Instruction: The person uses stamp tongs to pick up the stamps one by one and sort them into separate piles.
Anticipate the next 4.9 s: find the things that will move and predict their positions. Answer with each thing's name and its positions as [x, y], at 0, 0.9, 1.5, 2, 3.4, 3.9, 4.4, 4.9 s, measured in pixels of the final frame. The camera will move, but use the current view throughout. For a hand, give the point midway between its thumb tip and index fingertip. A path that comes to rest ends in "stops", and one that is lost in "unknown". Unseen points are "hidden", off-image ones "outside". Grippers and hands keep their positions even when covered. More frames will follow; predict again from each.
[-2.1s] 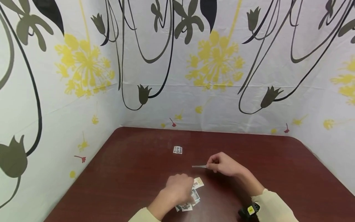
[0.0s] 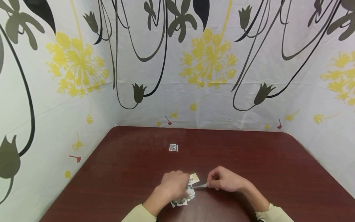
metal stamp tongs: [201, 186] [202, 185] [205, 181] [206, 176] [206, 173] [203, 170] [202, 167] [201, 165]
dark gray stamp with white border: [190, 191] [190, 189] [193, 184] [193, 177] [193, 172] [191, 169] [190, 167] [189, 164]
left hand: [190, 193] [190, 187] [183, 177] [180, 179] [184, 183] [185, 185] stops
right hand: [211, 186] [212, 186] [215, 183] [215, 179] [216, 176] [213, 173] [212, 171] [211, 169]

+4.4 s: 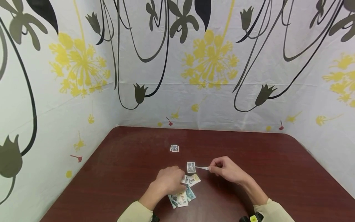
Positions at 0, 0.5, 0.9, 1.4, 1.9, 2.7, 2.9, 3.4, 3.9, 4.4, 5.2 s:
metal stamp tongs: [203, 168] [202, 166] [201, 164] [200, 163] [198, 163] [198, 162] [197, 161] [196, 159] [194, 157] [193, 156] [190, 154]
dark gray stamp with white border: [191, 167] [190, 165] [190, 163] [188, 162] [186, 161] [186, 162] [186, 161] [185, 158] [184, 156] [183, 155] [181, 151]
right hand: [213, 171] [212, 170] [211, 167] [209, 166] [208, 166] [206, 165] [206, 164] [204, 162] [203, 160] [202, 160] [198, 157]

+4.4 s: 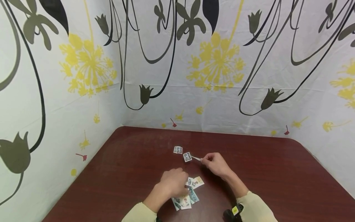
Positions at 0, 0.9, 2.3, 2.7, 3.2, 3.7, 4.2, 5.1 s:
metal stamp tongs: [197, 158] [194, 156] [189, 151] [189, 152] [194, 153] [199, 157] [201, 166] [201, 180]
dark gray stamp with white border: [187, 157] [185, 153] [182, 149] stops
left hand: [189, 190] [190, 190] [189, 191] [189, 191] [190, 187] [187, 183] [187, 183] [186, 198]
right hand: [206, 162] [202, 159] [197, 155] [198, 156] [203, 157] [208, 161] [210, 170] [212, 182]

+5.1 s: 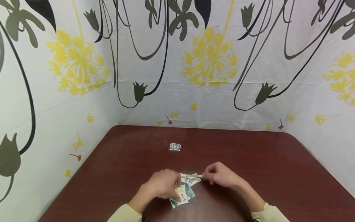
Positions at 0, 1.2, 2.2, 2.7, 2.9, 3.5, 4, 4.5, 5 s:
metal stamp tongs: [197, 177] [197, 188] [197, 189] [196, 189] [196, 189] [198, 186] [205, 176] [208, 168] [208, 164]
yellow and white picture stamp: [181, 194] [181, 194] [181, 194] [181, 194] [181, 194] [186, 189] [195, 177] [197, 168] [199, 161]
right hand: [207, 178] [208, 189] [207, 190] [207, 190] [207, 190] [209, 188] [216, 178] [218, 172] [218, 168]

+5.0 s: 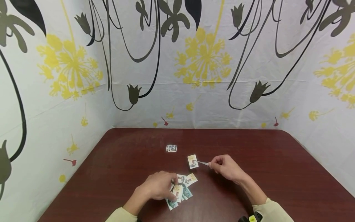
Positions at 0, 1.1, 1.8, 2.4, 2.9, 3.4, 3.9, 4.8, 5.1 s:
metal stamp tongs: [204, 163] [202, 160] [201, 155] [200, 154] [199, 152] stops
yellow and white picture stamp: [193, 162] [192, 157] [191, 152] [191, 151] [189, 149] [189, 150] stops
right hand: [213, 167] [209, 162] [208, 158] [208, 156] [206, 154] stops

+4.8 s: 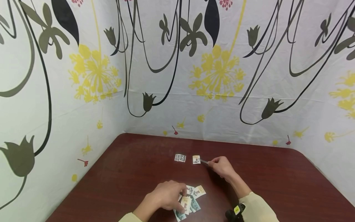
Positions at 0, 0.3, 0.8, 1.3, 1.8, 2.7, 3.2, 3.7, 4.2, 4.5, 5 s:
metal stamp tongs: [205, 162] [206, 162] [208, 162] [205, 167] [200, 178] [202, 200] stops
right hand: [212, 165] [214, 165] [216, 166] [213, 171] [209, 181] [214, 202] stops

